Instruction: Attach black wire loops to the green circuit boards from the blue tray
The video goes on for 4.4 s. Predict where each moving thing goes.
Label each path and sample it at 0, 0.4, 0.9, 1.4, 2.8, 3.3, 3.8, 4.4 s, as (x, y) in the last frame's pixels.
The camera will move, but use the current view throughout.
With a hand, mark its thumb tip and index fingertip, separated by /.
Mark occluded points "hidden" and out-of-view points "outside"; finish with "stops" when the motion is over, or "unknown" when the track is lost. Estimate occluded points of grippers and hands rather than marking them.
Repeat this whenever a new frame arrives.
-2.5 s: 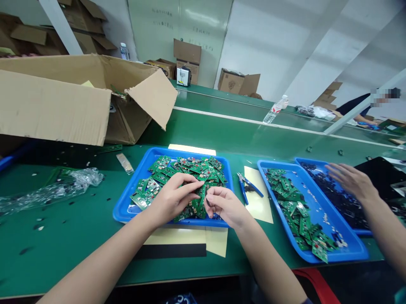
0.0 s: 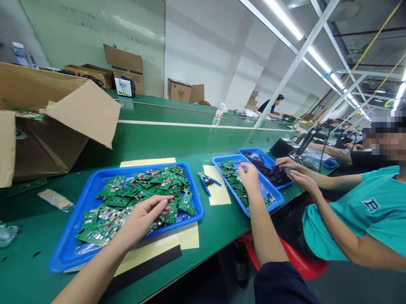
long thin black strip: (149, 260) (149, 260) (149, 260) (149, 260) (149, 260) (149, 260) (158, 266) (188, 232)
left hand: (172, 201)/(175, 200) (169, 204)/(174, 203) (161, 199)/(167, 196) (85, 302)/(78, 301) outside/(99, 287) outside/(98, 285) outside/(107, 280) outside
right hand: (230, 169)/(231, 165) (210, 183)/(211, 186) (209, 185)/(215, 186) (207, 192)/(211, 196) (130, 280)/(116, 275) (121, 295)/(109, 287) (106, 297)/outside (216, 205)/(216, 205)

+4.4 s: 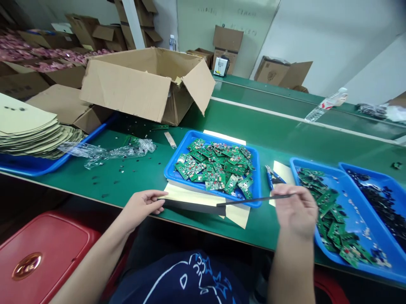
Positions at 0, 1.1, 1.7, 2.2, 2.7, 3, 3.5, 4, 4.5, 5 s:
small green circuit board: hidden (206, 148) (231, 162) (228, 163) (230, 161) (228, 159) (234, 168) (220, 152) (233, 166) (214, 147)
long thin black strip: (244, 201) (255, 170) (243, 162) (237, 160) (238, 160) (239, 157) (245, 160) (245, 142) (250, 154) (236, 151)
left hand: (168, 202)/(169, 196) (203, 156)/(208, 153) (233, 162)/(231, 165) (231, 166)/(233, 172) (231, 166)/(229, 173) (228, 158)/(230, 163) (232, 168)/(232, 176) (222, 154)/(228, 147) (229, 172)/(234, 162) (218, 151)/(221, 142)
right hand: (291, 196)/(289, 196) (241, 169)/(247, 161) (240, 166)/(235, 155) (234, 170)/(230, 152) (233, 170)/(233, 152) (237, 166)/(233, 162) (246, 163)/(244, 150) (255, 160)/(254, 158) (240, 166)/(238, 168) (264, 178)/(257, 175)

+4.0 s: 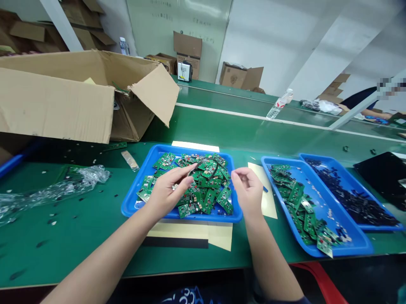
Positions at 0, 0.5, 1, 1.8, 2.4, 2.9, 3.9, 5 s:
small green circuit board: (190, 175) (207, 188) (180, 171) (203, 187) (204, 187) (204, 193) (206, 191) (205, 185)
long thin black strip: (213, 165) (219, 180) (197, 189) (243, 200) (240, 197) (224, 205) (218, 175) (211, 178)
left hand: (191, 179)/(198, 167) (204, 195)/(209, 182) (186, 174)/(188, 163) (197, 190)/(204, 180) (203, 195)/(206, 181) (207, 199)/(212, 190) (207, 200)/(207, 189) (202, 190)/(205, 180)
right hand: (230, 176)/(228, 172) (214, 187)/(213, 190) (240, 204)/(232, 204) (207, 196)/(209, 203) (208, 196)/(212, 203) (207, 193)/(210, 194) (230, 178)/(229, 167) (213, 193)/(211, 196)

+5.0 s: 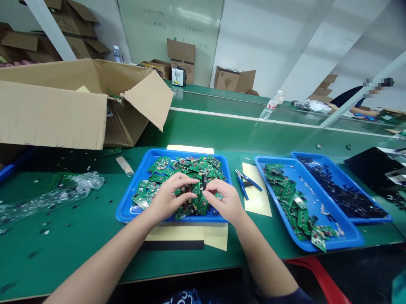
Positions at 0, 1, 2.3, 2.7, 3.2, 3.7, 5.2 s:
small green circuit board: (198, 187) (195, 192) (198, 191) (199, 195) (189, 181) (187, 189) (189, 179)
long thin black strip: (204, 180) (204, 195) (206, 207) (206, 203) (204, 178) (195, 193) (197, 173)
left hand: (196, 192)/(198, 182) (189, 190)/(199, 186) (196, 199)/(204, 187) (196, 198)/(210, 188) (190, 183)/(193, 170) (188, 184)/(191, 182) (186, 186)/(187, 175)
right hand: (206, 195)/(204, 198) (197, 197)/(200, 196) (197, 195)/(202, 200) (199, 198)/(205, 202) (211, 185)/(218, 162) (195, 198)/(205, 167) (192, 171)/(194, 147)

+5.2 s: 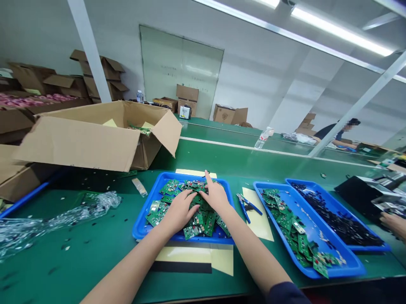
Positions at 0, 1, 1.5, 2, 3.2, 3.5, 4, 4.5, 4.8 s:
small green circuit board: (199, 198) (206, 202) (202, 206) (199, 207) (200, 219) (201, 219) (203, 216) (203, 214) (200, 210)
long thin black strip: (206, 193) (214, 183) (215, 186) (202, 238) (211, 225) (212, 224) (209, 215) (210, 214) (206, 201)
left hand: (197, 205)/(197, 195) (206, 208)/(204, 201) (205, 210)/(204, 215) (206, 211)/(200, 216) (207, 210)/(210, 216) (208, 210)/(210, 219) (207, 209)/(209, 219) (205, 208)/(205, 221) (203, 201)/(207, 212)
right hand: (201, 191)/(203, 170) (209, 202)/(220, 183) (222, 197)/(225, 184) (211, 207)/(206, 203) (209, 209)/(206, 214) (209, 209)/(206, 214) (208, 209)/(205, 215) (207, 209)/(206, 211) (211, 205)/(209, 200)

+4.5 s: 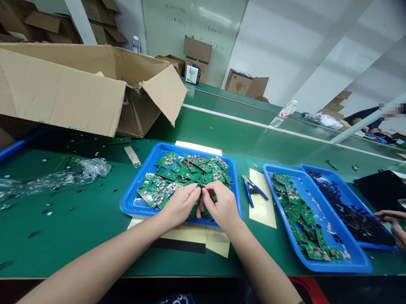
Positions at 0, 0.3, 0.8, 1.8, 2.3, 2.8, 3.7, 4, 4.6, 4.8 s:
small green circuit board: (199, 196) (196, 192) (197, 193) (207, 189) (203, 186) (205, 187) (200, 183) (198, 181) (202, 185) (200, 197)
long thin black strip: (207, 197) (205, 182) (203, 182) (218, 178) (223, 208) (230, 205) (203, 178) (201, 182) (208, 179) (210, 182)
left hand: (202, 190)/(201, 205) (201, 183)/(204, 195) (200, 183)/(203, 195) (205, 196)/(213, 179) (194, 184)/(208, 178) (201, 190)/(209, 179) (202, 189)/(205, 174) (202, 183)/(201, 172) (206, 193)/(207, 186) (208, 202)/(207, 199)
right hand: (204, 192)/(203, 193) (209, 188)/(208, 181) (209, 186)/(208, 190) (215, 186)/(213, 191) (214, 183)/(204, 196) (207, 194)/(209, 205) (208, 185)/(204, 184) (206, 193)/(202, 193) (213, 182)/(210, 185) (217, 181)/(212, 181)

